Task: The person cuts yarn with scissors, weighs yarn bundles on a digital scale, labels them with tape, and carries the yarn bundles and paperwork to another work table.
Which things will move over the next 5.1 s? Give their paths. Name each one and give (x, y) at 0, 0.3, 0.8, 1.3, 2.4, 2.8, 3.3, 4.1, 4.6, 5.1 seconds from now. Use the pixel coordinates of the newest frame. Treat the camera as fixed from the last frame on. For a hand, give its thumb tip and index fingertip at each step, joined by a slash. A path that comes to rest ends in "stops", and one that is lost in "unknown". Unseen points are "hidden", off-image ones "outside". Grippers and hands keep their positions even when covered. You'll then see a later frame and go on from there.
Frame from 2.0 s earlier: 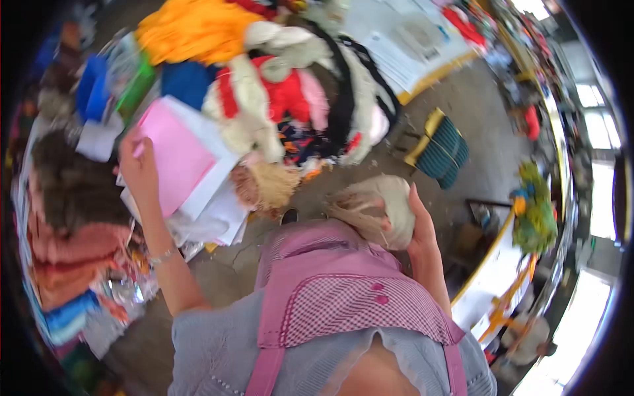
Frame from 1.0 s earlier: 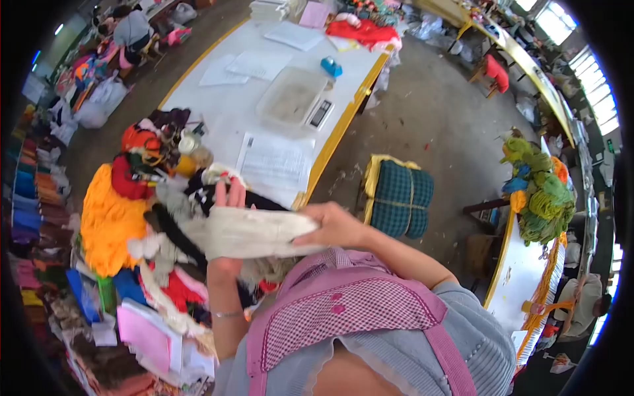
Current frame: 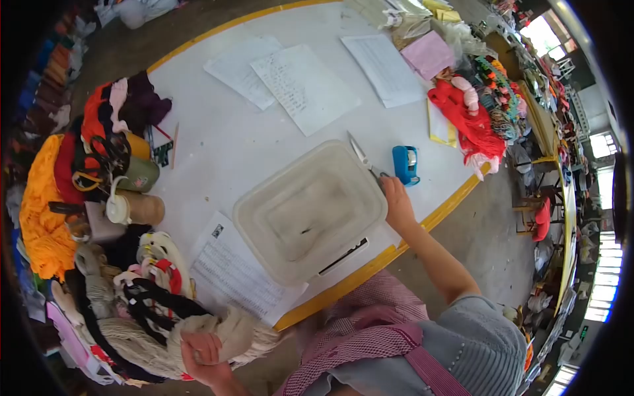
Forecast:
large cream yarn hank: (226, 335) (231, 309) (247, 354) (300, 386) (343, 350) (332, 335) (329, 339) (368, 343) (332, 346) (340, 341)
gold-handled scissors: (369, 164) (390, 170) (390, 172) (381, 224) (336, 299) (343, 293) (344, 294) (328, 266) (371, 256) (364, 292)
left hand: (178, 340)/(194, 351) (191, 307)/(202, 314) (212, 371)/(215, 357) outside/(268, 378) (335, 354)/(353, 342) (342, 331)/(346, 333) (332, 333)/(339, 334) (400, 342)/(402, 337) (303, 364)/(296, 344) (312, 353)/(309, 335)
right hand: (381, 197)/(383, 180) (379, 192)/(383, 180) (396, 203)/(395, 199) (386, 297)/(392, 281) (370, 337)/(363, 339) (369, 330)/(366, 334) (369, 330)/(370, 338) (365, 321)/(340, 337) (397, 327)/(381, 313) (389, 344)/(389, 331)

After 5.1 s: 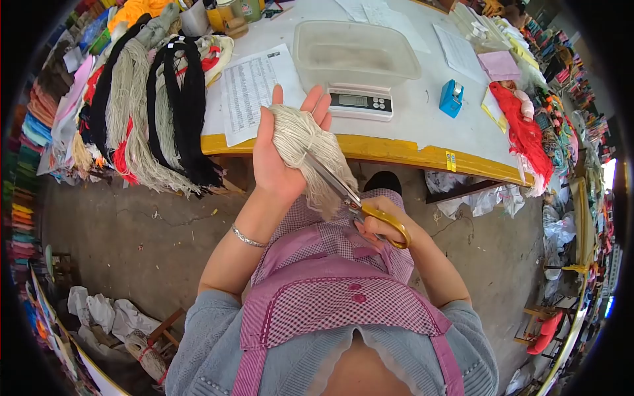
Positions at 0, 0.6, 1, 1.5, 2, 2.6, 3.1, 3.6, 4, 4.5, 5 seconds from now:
large cream yarn hank: (305, 148) (394, 167) (348, 174) (323, 167) (318, 168) (261, 214) (259, 229) (257, 225) (257, 224) (265, 215) (255, 198)
gold-handled scissors: (359, 205) (491, 173) (461, 220) (372, 216) (371, 213) (361, 199) (327, 203) (326, 208) (319, 209) (444, 120) (420, 98)
left hand: (266, 109)/(284, 84) (395, 200)/(395, 136) (345, 156)/(319, 90) (349, 185)/(343, 115) (345, 194)/(347, 127) (188, 208)/(205, 189) (173, 239)/(178, 224) (176, 234)/(183, 220) (177, 231)/(184, 217) (191, 202)/(207, 195) (210, 175)/(235, 161)
right hand: (363, 224)/(368, 233) (450, 191)/(458, 164) (446, 229)/(450, 215) (402, 226)/(371, 246) (396, 222)/(372, 242) (365, 207)/(363, 222) (325, 206)/(336, 219) (323, 208)/(334, 225) (322, 215)/(330, 224) (438, 122)/(451, 138) (414, 96)/(428, 98)

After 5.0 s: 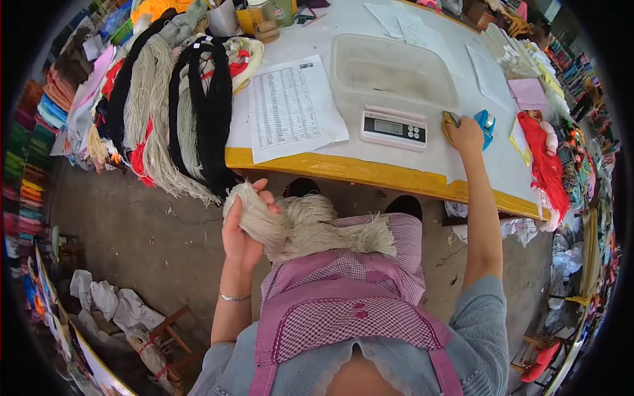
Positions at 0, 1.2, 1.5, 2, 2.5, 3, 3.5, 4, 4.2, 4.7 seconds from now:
large cream yarn hank: (282, 224) (258, 208) (181, 224) (270, 216) (261, 203) (367, 174) (336, 175) (336, 173) (332, 177) (317, 169)
left hand: (236, 196)/(263, 183) (235, 187)/(225, 158) (80, 230)/(77, 193) (321, 256)/(321, 152) (119, 170)/(209, 104) (215, 109)/(310, 85) (320, 111)/(372, 117) (305, 105)/(362, 135) (331, 142)/(348, 150) (329, 161)/(334, 146)
right hand: (447, 124)/(460, 127) (347, 257)/(345, 250) (377, 213)/(377, 203) (311, 264)/(292, 229) (358, 241)/(355, 213) (454, 191)/(454, 177) (363, 211)/(362, 185) (363, 187)/(354, 169) (378, 175)/(363, 164) (361, 171)/(353, 165)

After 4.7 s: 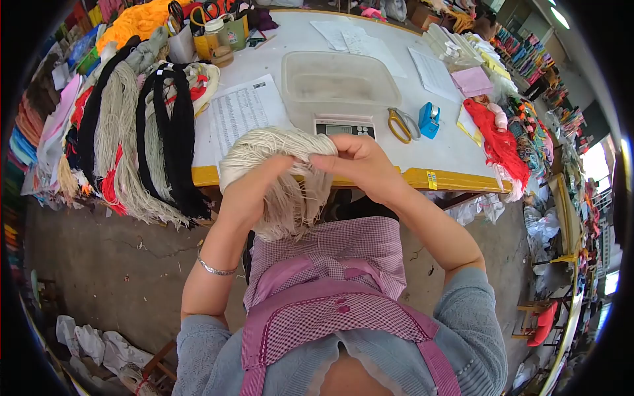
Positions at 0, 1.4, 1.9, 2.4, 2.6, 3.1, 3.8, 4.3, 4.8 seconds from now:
large cream yarn hank: (277, 168) hidden hidden (182, 293) (165, 276) (119, 260) (153, 227) (261, 188) (293, 148)
small cream yarn bundle: hidden hidden hidden (348, 62) (336, 84) (344, 88) (344, 88) (342, 87) (342, 93)

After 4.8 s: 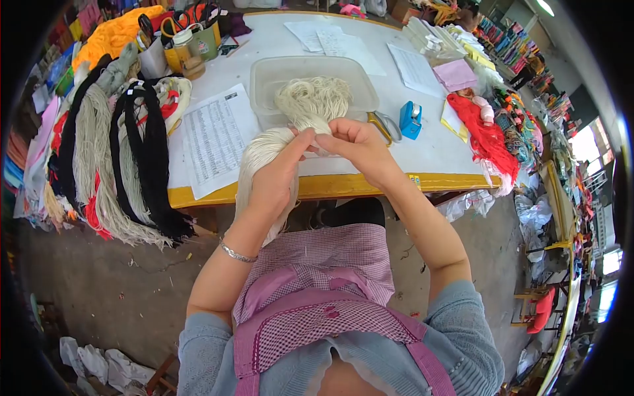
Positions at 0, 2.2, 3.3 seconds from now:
large cream yarn hank: (262, 168) (189, 306) (218, 244)
small cream yarn bundle: (312, 102) (319, 64) (317, 93)
left hand: (309, 136)/(309, 134) (135, 313)/(140, 312) (210, 215)/(228, 212)
right hand: (320, 143)/(314, 142) outside (269, 223)/(280, 217)

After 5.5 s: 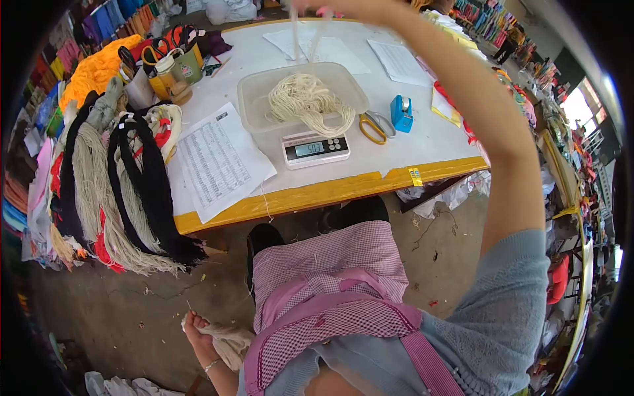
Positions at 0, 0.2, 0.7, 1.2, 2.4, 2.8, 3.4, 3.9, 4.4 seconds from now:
large cream yarn hank: (228, 343) (221, 321) (219, 289) (221, 294) (308, 230) (292, 233) (291, 233) (297, 233) (277, 237)
small cream yarn bundle: (307, 101) (307, 101) (307, 101) (302, 102) (354, 240) (341, 243) (339, 243) (339, 242) (319, 255)
small yellow tape label: (413, 176) (413, 176) (413, 176) (413, 176) (413, 176) (413, 176) (414, 176) (360, 227) (320, 233)
left hand: (187, 311)/(191, 315) (180, 306)/(186, 311) (180, 287)/(186, 291) (183, 283)/(191, 288) (342, 244)/(326, 191) (328, 239)/(311, 192) (327, 237)/(311, 195) (338, 240)/(323, 190) (316, 244)/(309, 198)
right hand: (293, 0)/(292, 9) (333, 114)/(330, 104) (350, 131)/(351, 121) (324, 136)/(329, 123) (417, 177)/(425, 179) (421, 174)/(420, 174) (418, 177)/(423, 181) (364, 233)/(364, 229) (328, 239)/(330, 229)

